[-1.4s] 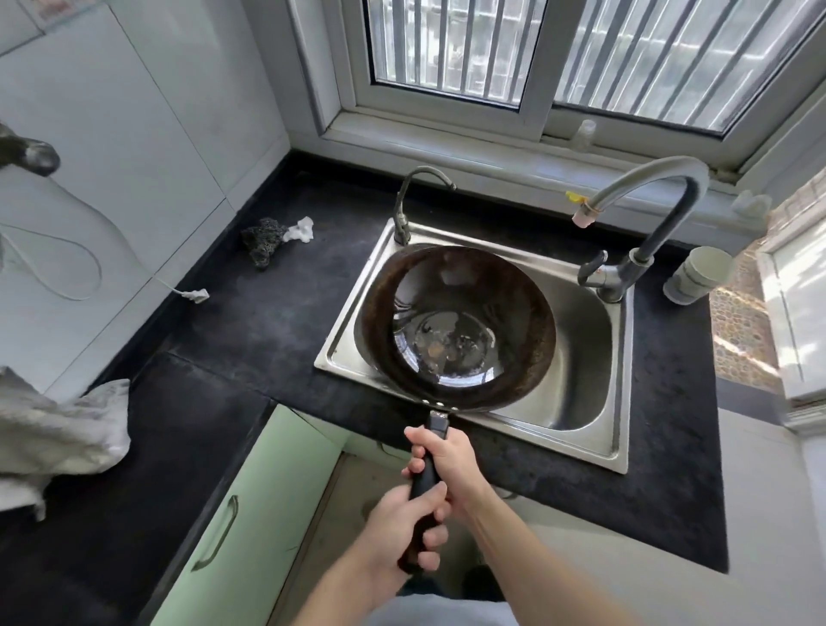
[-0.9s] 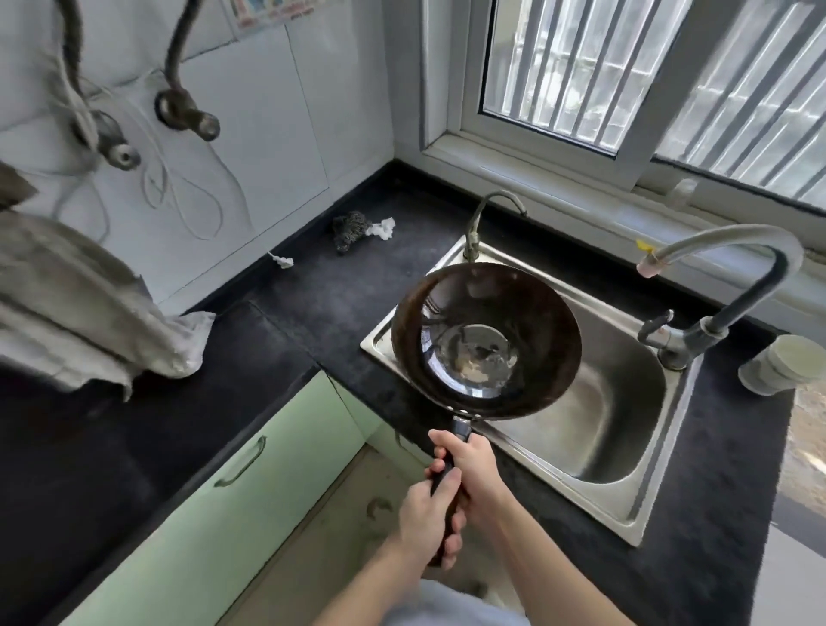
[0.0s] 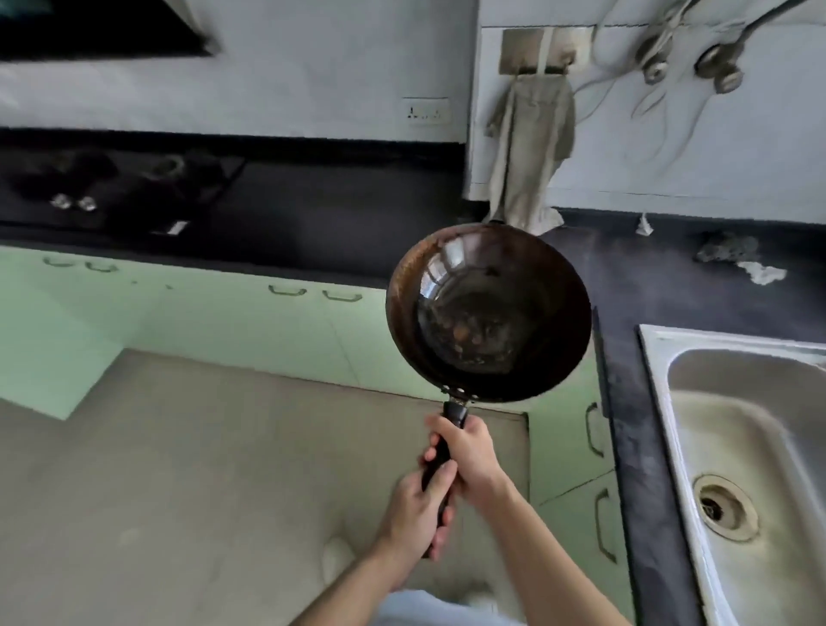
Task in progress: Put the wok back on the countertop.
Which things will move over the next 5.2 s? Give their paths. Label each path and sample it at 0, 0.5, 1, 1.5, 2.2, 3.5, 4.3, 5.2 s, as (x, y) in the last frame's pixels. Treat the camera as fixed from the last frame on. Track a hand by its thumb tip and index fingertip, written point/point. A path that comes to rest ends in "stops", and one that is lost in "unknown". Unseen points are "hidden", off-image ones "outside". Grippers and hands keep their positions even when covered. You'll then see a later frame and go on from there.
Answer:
dark wok with black handle: (489, 312) (197, 331) outside outside outside outside outside outside
left hand: (453, 467)/(452, 502) (200, 489)/(208, 518) (0, 529)/(18, 548) outside outside outside outside outside
right hand: (425, 427)/(435, 438) (183, 470)/(180, 475) outside outside outside outside outside outside

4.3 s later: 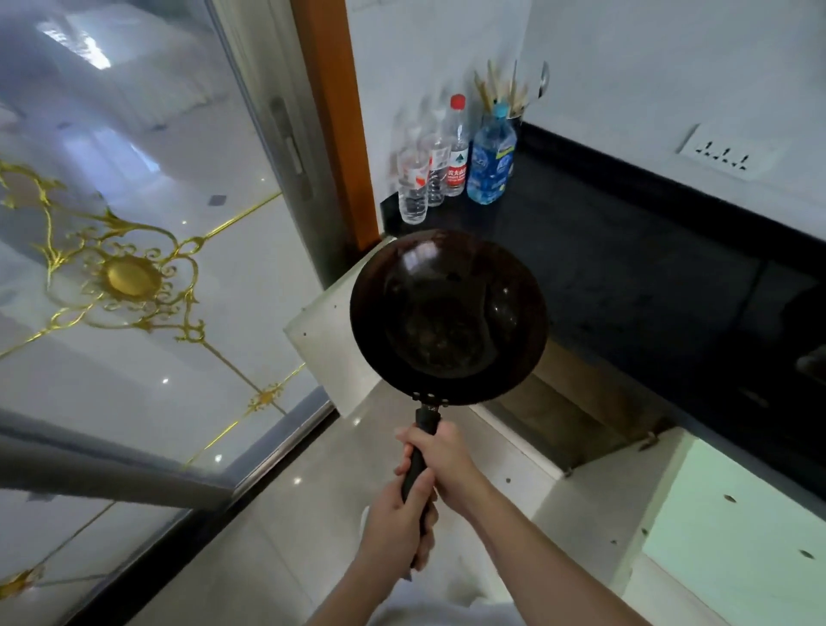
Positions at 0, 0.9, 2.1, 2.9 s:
dark wok with black handle: (449, 318) (573, 241) (647, 203) (639, 201)
left hand: (428, 475)/(432, 505) (497, 333)/(490, 357) (577, 273)/(573, 291) (581, 264)/(564, 264)
right hand: (399, 437)/(407, 447) (487, 310)/(487, 319) (560, 260)/(563, 263) (566, 255)/(568, 274)

